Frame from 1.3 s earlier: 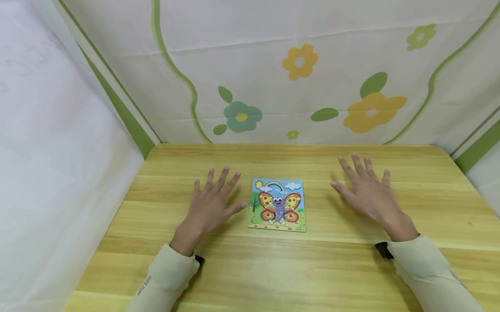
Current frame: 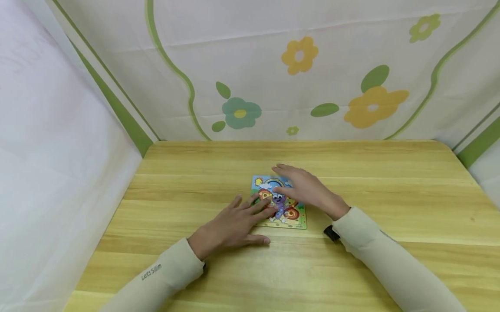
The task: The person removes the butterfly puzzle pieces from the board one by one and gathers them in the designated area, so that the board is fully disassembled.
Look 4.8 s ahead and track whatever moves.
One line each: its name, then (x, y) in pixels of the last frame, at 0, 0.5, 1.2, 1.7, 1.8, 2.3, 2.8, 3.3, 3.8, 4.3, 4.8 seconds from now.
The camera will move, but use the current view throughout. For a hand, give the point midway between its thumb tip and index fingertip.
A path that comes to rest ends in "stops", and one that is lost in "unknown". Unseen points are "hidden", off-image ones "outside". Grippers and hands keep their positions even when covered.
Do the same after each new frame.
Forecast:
right hand: (274, 179) (265, 181) (261, 184) stops

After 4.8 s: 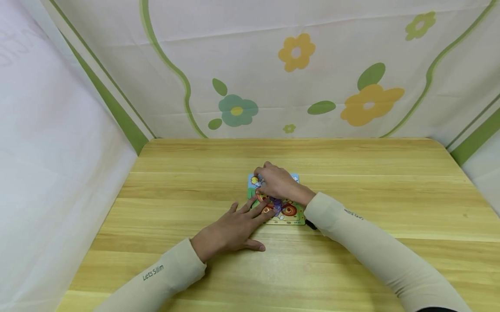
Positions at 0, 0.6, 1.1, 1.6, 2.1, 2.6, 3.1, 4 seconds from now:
sun and cloud puzzle piece: (258, 182) (258, 181) (259, 182) (259, 182) (259, 182) (260, 181) (267, 178) (303, 172)
right hand: (255, 184) (255, 185) (253, 187) (255, 184) (255, 184) (255, 183) (263, 180) (304, 170)

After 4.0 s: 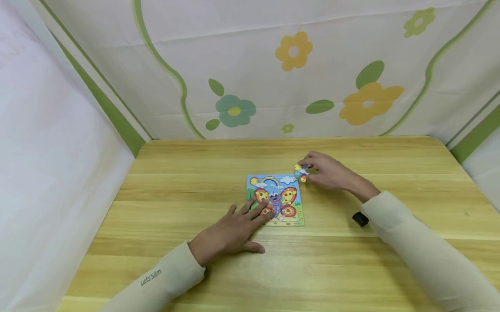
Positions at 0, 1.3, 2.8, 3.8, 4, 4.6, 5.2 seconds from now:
sun and cloud puzzle piece: (302, 172) (318, 170) stops
right hand: (303, 170) (319, 170) (313, 166) (276, 181) (270, 186) (266, 188) (265, 188)

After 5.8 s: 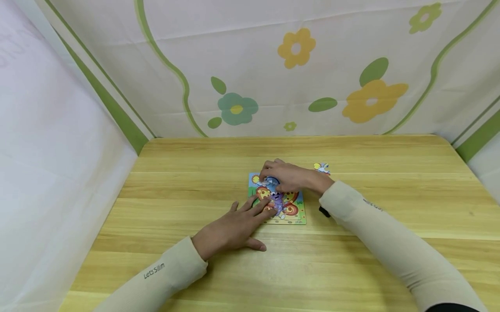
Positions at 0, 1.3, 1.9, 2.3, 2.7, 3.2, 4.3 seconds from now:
rainbow puzzle piece: (272, 182) (272, 181) (272, 181) (273, 181) (274, 180) (278, 178) (334, 164)
right hand: (267, 187) (269, 187) (269, 188) (269, 188) (270, 187) (274, 184) (332, 167)

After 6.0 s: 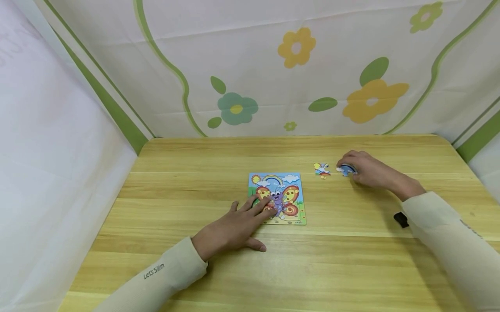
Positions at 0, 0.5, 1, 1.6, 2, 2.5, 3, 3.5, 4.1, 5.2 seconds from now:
right hand: (347, 171) (348, 171) (348, 171) (335, 169) (308, 175) (290, 185) (288, 188) stops

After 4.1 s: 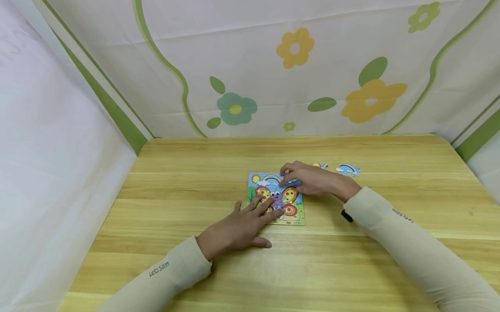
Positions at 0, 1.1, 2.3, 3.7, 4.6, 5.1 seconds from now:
cloud and wing puzzle piece: (291, 184) (290, 185) (290, 184) (310, 177) (361, 167) (374, 170)
right hand: (288, 190) (287, 191) (287, 190) (309, 176) (358, 167) (371, 169)

